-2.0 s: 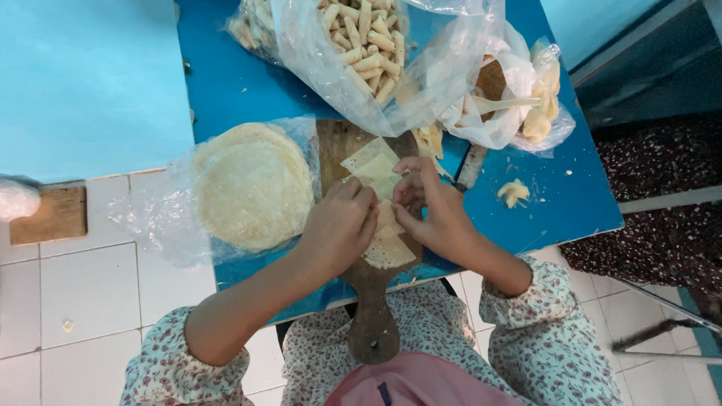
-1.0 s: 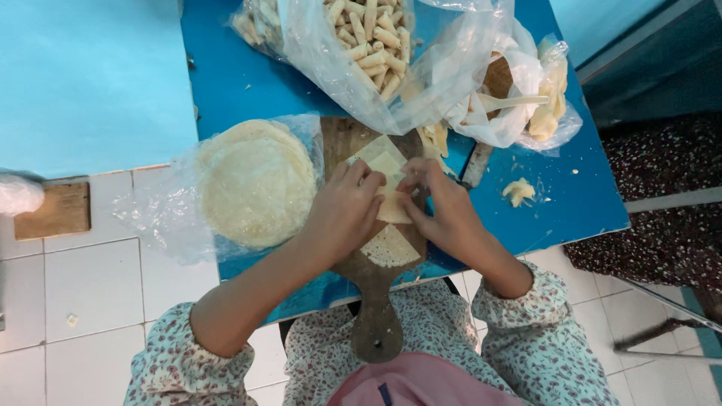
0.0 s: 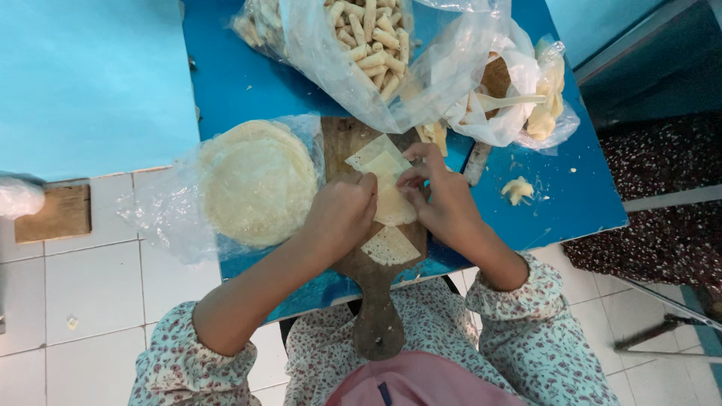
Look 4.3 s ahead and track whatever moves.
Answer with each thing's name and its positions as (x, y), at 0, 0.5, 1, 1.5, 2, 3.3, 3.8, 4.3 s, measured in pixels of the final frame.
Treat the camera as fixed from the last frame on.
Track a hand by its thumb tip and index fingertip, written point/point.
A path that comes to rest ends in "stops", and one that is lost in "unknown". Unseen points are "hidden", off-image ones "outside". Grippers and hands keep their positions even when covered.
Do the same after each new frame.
triangular pastry wrapper piece: (389, 247) (389, 247) (400, 232) (394, 213) stops
left hand: (375, 194)/(368, 191) (378, 236)/(371, 229) (398, 242)/(392, 220) (378, 219)/(373, 192) (364, 200)/(372, 186) (359, 194)/(373, 161) (360, 194)/(372, 163) (369, 186)/(378, 152)
right hand: (404, 190)/(412, 152) (403, 249)/(413, 223) (416, 240)/(438, 215) (425, 202)/(416, 177) (422, 192)/(386, 175) (421, 162)/(392, 132) (431, 147)/(418, 126) (522, 99)/(543, 70)

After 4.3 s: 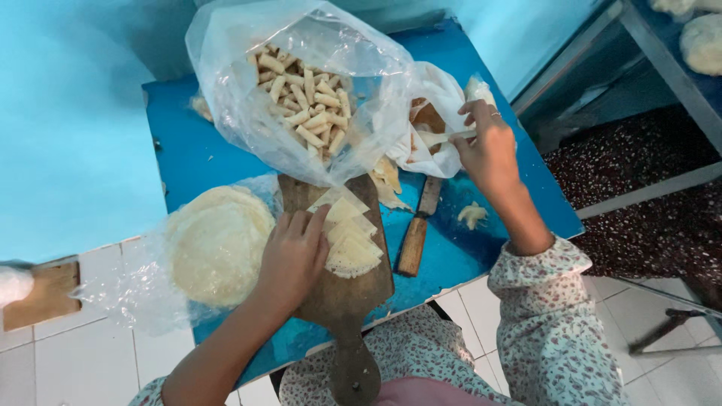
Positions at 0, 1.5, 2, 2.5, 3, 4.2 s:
white plastic spoon: (449, 136) (467, 124) (459, 131) (462, 131) (464, 131) (382, 241)
left hand: (322, 239)/(325, 207) (346, 267)/(323, 254) (345, 261)/(335, 245) (340, 255)/(330, 237) stops
right hand: (453, 138)/(464, 112) (491, 111)/(508, 94) (481, 116)/(494, 98) (485, 116)/(500, 98) (489, 115)/(508, 98) (410, 228)/(423, 209)

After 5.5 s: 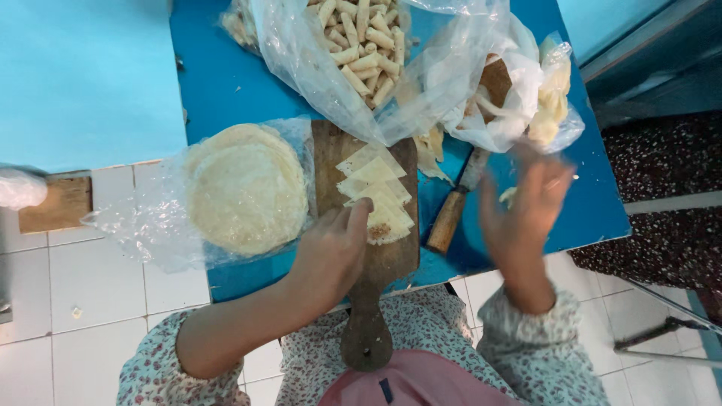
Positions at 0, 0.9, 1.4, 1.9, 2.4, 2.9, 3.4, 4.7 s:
left hand: (352, 240)/(365, 208) (372, 233)/(383, 206) (371, 241)/(376, 231) (371, 246)/(374, 235) (366, 242)/(373, 232) (369, 235)/(375, 226) (369, 232)/(378, 223) (375, 222)/(375, 214)
right hand: (484, 174)/(510, 149) (394, 237)/(414, 213) (382, 241)/(408, 216) (391, 245)/(401, 226) (391, 246)/(403, 220) (395, 230)/(398, 198) (396, 231)/(394, 219) (391, 222)/(397, 207)

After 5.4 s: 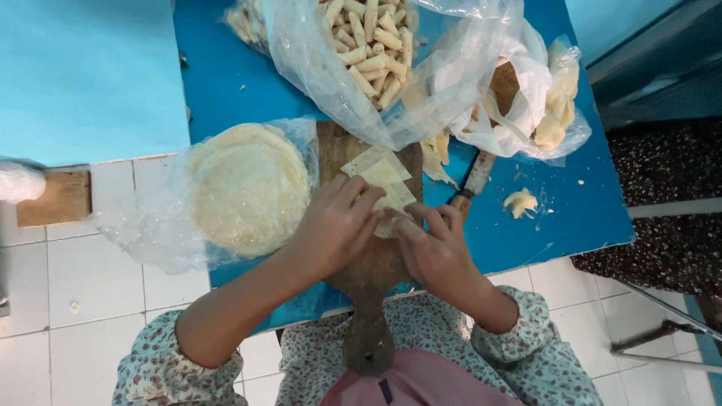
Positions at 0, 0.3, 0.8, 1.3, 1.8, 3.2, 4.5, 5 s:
white plastic spoon: (505, 123) (505, 123) (505, 123) (505, 123) (505, 123) (527, 111) (429, 211) (421, 230)
triangular pastry wrapper piece: (386, 219) (380, 202) (411, 214) (447, 101) hidden hidden hidden hidden
left hand: (376, 217)/(380, 197) (369, 208)/(375, 188) (387, 239)/(406, 215) (383, 227)/(381, 197) (375, 225)/(357, 198) (372, 218)/(370, 194) (369, 214)/(367, 182) (369, 230)/(364, 190)
right hand: (398, 233)/(397, 221) (394, 214)/(393, 204) (426, 217)/(445, 173) (456, 123)/(535, 103) (493, 146)/(526, 109) (542, 94)/(566, 68) (461, 203)/(482, 179) (453, 247)/(466, 246)

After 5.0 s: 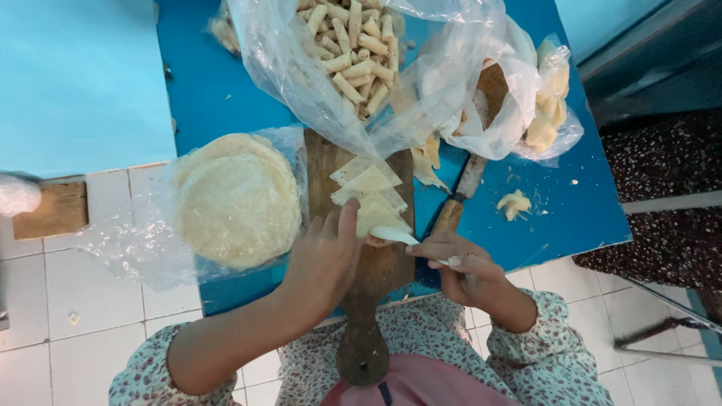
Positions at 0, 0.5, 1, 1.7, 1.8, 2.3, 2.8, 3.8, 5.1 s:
white plastic spoon: (411, 240) (495, 157) stops
triangular pastry wrapper piece: (380, 224) (380, 224) (386, 234) (384, 235) (383, 235) (379, 240) (381, 237) (380, 231) (382, 227)
left hand: (358, 241)/(351, 201) (346, 247)/(354, 207) (369, 250)/(373, 228) (369, 247)/(375, 226) (368, 247)/(372, 225) (367, 248)/(370, 231) (359, 249)/(368, 236) (365, 241)/(366, 232) (365, 232)/(370, 224)
right hand: (444, 256)/(455, 257) (477, 189)/(526, 153) (403, 243)/(416, 212) (399, 244)/(414, 220) (390, 244)/(404, 217) (387, 249)/(402, 217) (386, 257)/(401, 212) (387, 234)/(386, 212) (393, 233)/(390, 220)

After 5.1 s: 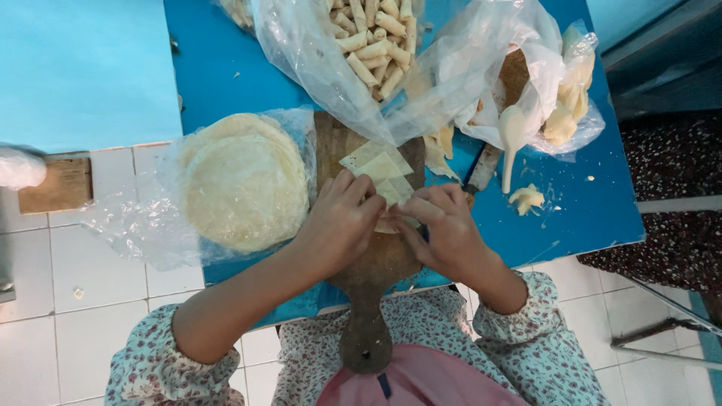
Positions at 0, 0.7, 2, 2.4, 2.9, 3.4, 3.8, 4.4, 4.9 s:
white plastic spoon: (511, 145) (511, 145) (511, 145) (505, 148) (498, 151) (534, 117) (517, 92) (535, 103) (523, 91)
triangular pastry wrapper piece: (390, 214) (392, 211) (448, 227) hidden hidden hidden hidden hidden hidden
left hand: (374, 218)/(379, 210) (377, 216)/(378, 208) (385, 247)/(393, 225) (378, 229)/(373, 204) (376, 229)/(364, 206) (377, 232)/(365, 211) (373, 229)/(354, 201) (362, 226)/(353, 215) (363, 221)/(361, 208)
right hand: (402, 220)/(399, 206) (401, 220)/(400, 209) (436, 228)/(501, 188) (503, 104)/(551, 79) (493, 178)/(518, 148) (540, 128)/(572, 95) (534, 124)/(519, 72) (553, 97)/(581, 66) (544, 82)/(571, 51)

